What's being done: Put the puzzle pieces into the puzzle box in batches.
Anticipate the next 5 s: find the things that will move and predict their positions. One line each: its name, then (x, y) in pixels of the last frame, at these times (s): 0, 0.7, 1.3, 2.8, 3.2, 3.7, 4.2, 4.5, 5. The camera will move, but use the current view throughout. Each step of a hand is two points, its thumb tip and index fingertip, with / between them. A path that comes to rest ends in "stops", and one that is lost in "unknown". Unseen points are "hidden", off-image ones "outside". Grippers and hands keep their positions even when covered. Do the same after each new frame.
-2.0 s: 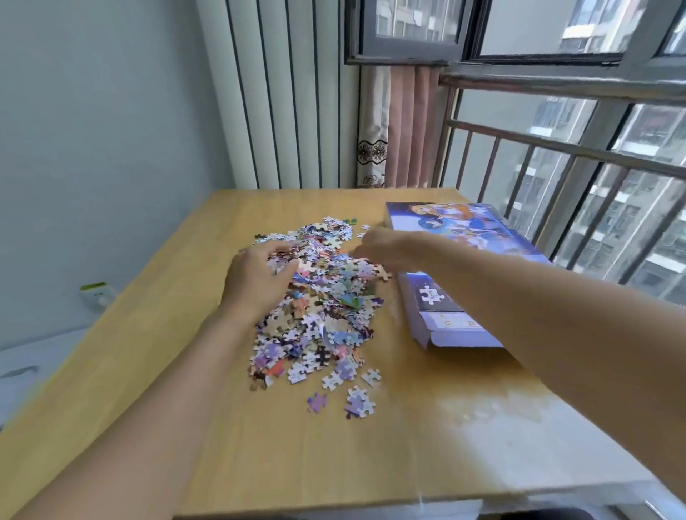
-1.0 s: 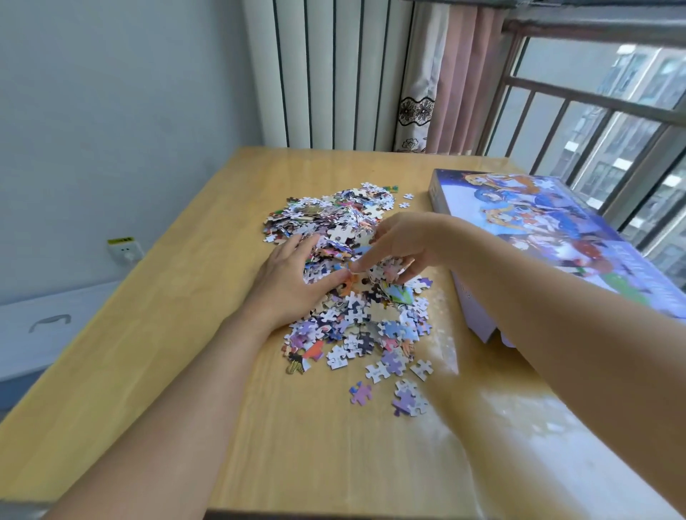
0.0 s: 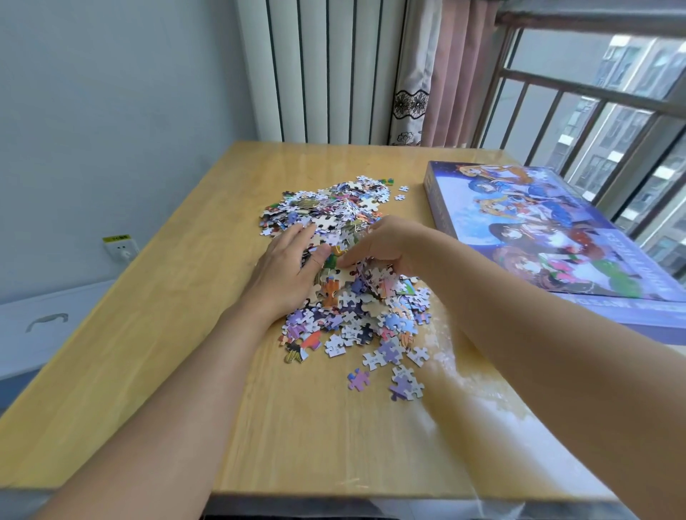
purple illustrated puzzle box: (531, 229) (531, 229) (531, 229) (531, 229) (546, 225) (567, 208) (579, 190) (579, 175) (574, 148)
handful of puzzle pieces: (370, 270) (375, 268) (399, 255) (491, 271) (557, 262) (640, 291) (607, 225) (586, 209) (635, 161)
left hand: (326, 245)/(313, 222) (344, 254)/(351, 245) (326, 244)/(329, 239) (491, 316)/(468, 248) (494, 321)/(503, 289) (549, 191)/(537, 198) (577, 165)/(579, 162) (584, 132)/(588, 130) (607, 57)/(604, 69)
right hand: (328, 264)/(360, 252) (339, 257)/(363, 246) (395, 244)/(398, 245) (484, 263)/(489, 261) (545, 250)/(560, 252) (632, 278)/(639, 273) (646, 210)/(636, 201) (657, 186)/(636, 184) (658, 184)/(663, 167)

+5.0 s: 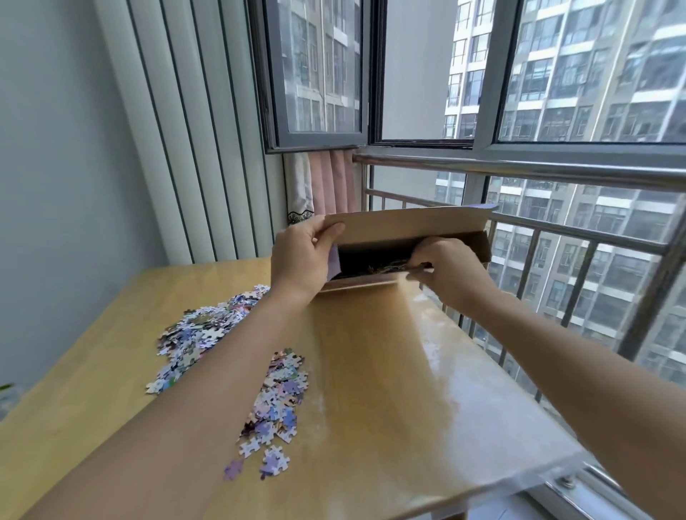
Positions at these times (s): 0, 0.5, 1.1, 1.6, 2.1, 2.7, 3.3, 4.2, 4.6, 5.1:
purple illustrated puzzle box: (394, 249) (394, 245) (384, 285) (390, 299) stops
handful of puzzle pieces: hidden hidden hidden hidden hidden hidden (240, 330) (247, 321) (271, 334) (316, 346)
left hand: (338, 223)/(343, 226) (334, 213)/(330, 241) (337, 295)/(330, 320) (267, 327)/(270, 314) (198, 336)/(186, 323) (205, 342)/(185, 322) (216, 349)/(204, 322) (217, 355)/(206, 325) (215, 353)/(210, 330) (296, 376)/(292, 333)
right hand: (408, 277)/(408, 267) (416, 262)/(416, 268) (385, 318)/(368, 320) (296, 323)/(290, 312) (255, 284)/(280, 280) (202, 316)/(226, 317) (205, 338)/(226, 334) (238, 326)/(245, 324) (260, 337)/(266, 335) (310, 348)/(312, 344)

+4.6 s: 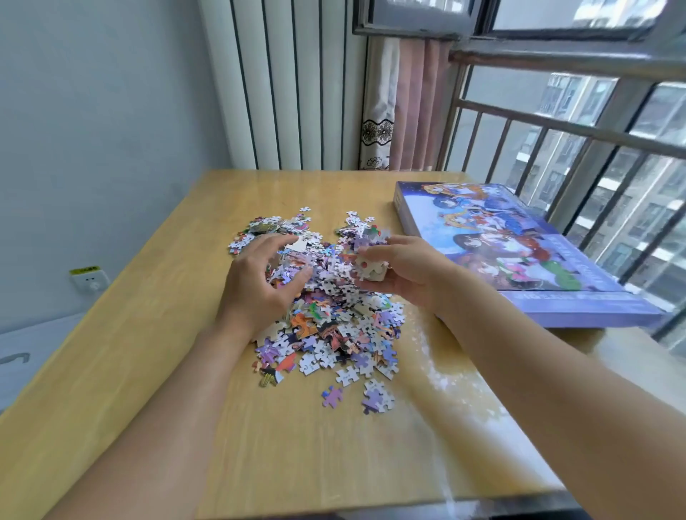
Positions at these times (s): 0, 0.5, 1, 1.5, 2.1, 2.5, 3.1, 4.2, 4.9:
purple illustrated puzzle box: (493, 244) (493, 244) (486, 227) (509, 219) (518, 186) (509, 167) (517, 140) (480, 242) (480, 242)
handful of puzzle pieces: (369, 255) (444, 277) (563, 316) (551, 263) (511, 210) (519, 191) hidden hidden hidden
left hand: (307, 267)/(298, 241) (400, 308)/(398, 257) (482, 246)/(472, 245) (505, 209)/(491, 213) (506, 161)/(511, 154) (503, 121)/(504, 114) (509, 2)/(516, 33) (292, 252)/(271, 236) (319, 305)/(274, 243)
right hand: (357, 256)/(362, 255) (438, 279)/(437, 275) (559, 323)/(539, 311) (540, 257)/(530, 259) (527, 214)/(510, 199) (531, 222)/(523, 175) (596, 75)/(580, 79) (345, 271)/(378, 276) (278, 273)/(313, 268)

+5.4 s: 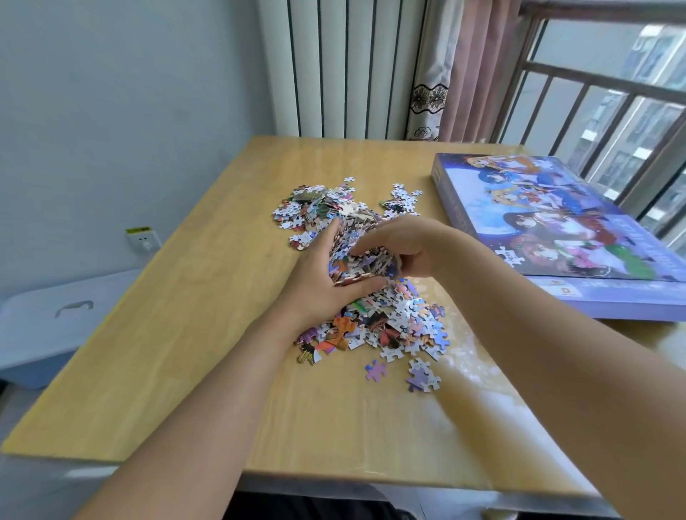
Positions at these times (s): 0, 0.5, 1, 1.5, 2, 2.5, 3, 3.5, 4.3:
purple illustrated puzzle box: (541, 225) (541, 225) (541, 225) (541, 225) (541, 225) (545, 211) (537, 202) (548, 197) (553, 197)
handful of puzzle pieces: (362, 257) (377, 264) (393, 248) (440, 279) (505, 283) outside outside outside outside
left hand: (386, 279)/(339, 215) (385, 276)/(364, 234) (385, 275)/(362, 227) (401, 270)/(409, 252) (393, 254)/(402, 236) (516, 289)/(543, 290) (538, 211)/(521, 208) (550, 182)/(529, 191) (553, 178)/(537, 185)
right hand: (342, 260)/(360, 253) (360, 250)/(359, 249) (395, 236)/(393, 235) (400, 249)/(387, 254) (442, 248)/(433, 255) (573, 231)/(555, 234) (623, 279)/(592, 274) (624, 228)/(601, 216) (653, 266)/(619, 239)

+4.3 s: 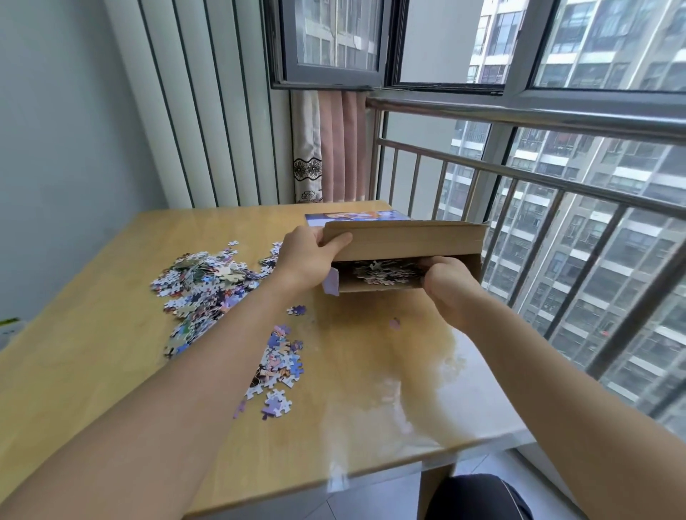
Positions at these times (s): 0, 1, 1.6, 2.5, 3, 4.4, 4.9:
purple illustrated puzzle box: (386, 241) (380, 245) (380, 245) (380, 250) (381, 250) (382, 249) (394, 201)
handful of puzzle pieces: (386, 272) (386, 272) (386, 272) (386, 272) (386, 272) (386, 272) (366, 220)
single pink puzzle piece: (394, 323) (394, 323) (397, 330) (399, 338) (405, 340) hidden hidden
left hand: (348, 233)/(346, 237) (340, 240)/(338, 245) (343, 246)/(341, 246) (343, 255)/(339, 255) (343, 253)/(341, 255) (337, 244)/(338, 241) (317, 179)/(326, 201)
right hand: (432, 283)/(412, 268) (400, 330)/(401, 325) (396, 334)/(401, 329) (397, 342)/(398, 334) (401, 350)/(403, 333) (417, 293)/(407, 283) (407, 235)/(397, 235)

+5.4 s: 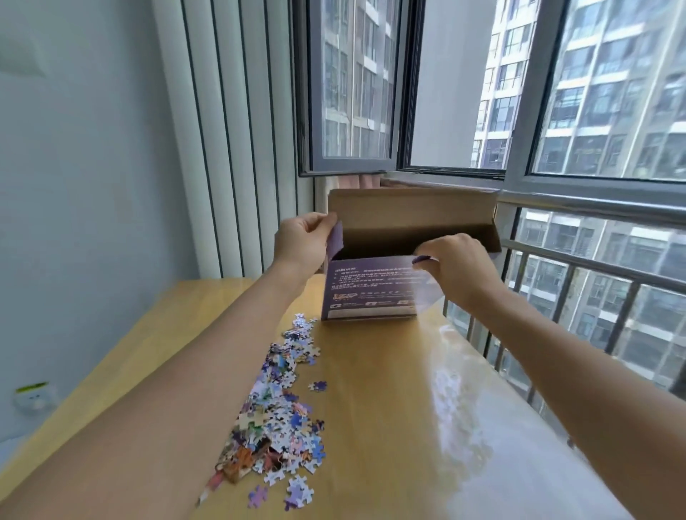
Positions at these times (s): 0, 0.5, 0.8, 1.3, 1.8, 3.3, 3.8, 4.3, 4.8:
purple illustrated puzzle box: (397, 257) (405, 319) (396, 325) (396, 330) (396, 330) (396, 330) (396, 330) (396, 330) (402, 331)
handful of puzzle pieces: hidden hidden hidden hidden (249, 368) (258, 356) (280, 350) (323, 381) (383, 431)
left hand: (330, 212)/(342, 227) (345, 317)/(344, 339) (349, 359)/(347, 358) (241, 368)/(229, 353) (219, 386)/(228, 362) (238, 392)/(234, 364) (233, 390)/(229, 370) (293, 394)/(296, 365) (340, 375)/(351, 367)
right hand: (415, 257)/(412, 261) (394, 374)/(386, 346) (374, 384)/(368, 365) (269, 395)/(311, 378) (223, 393)/(258, 337) (244, 368)/(256, 352) (269, 358)/(284, 332) (318, 383)/(322, 363) (380, 433)/(384, 421)

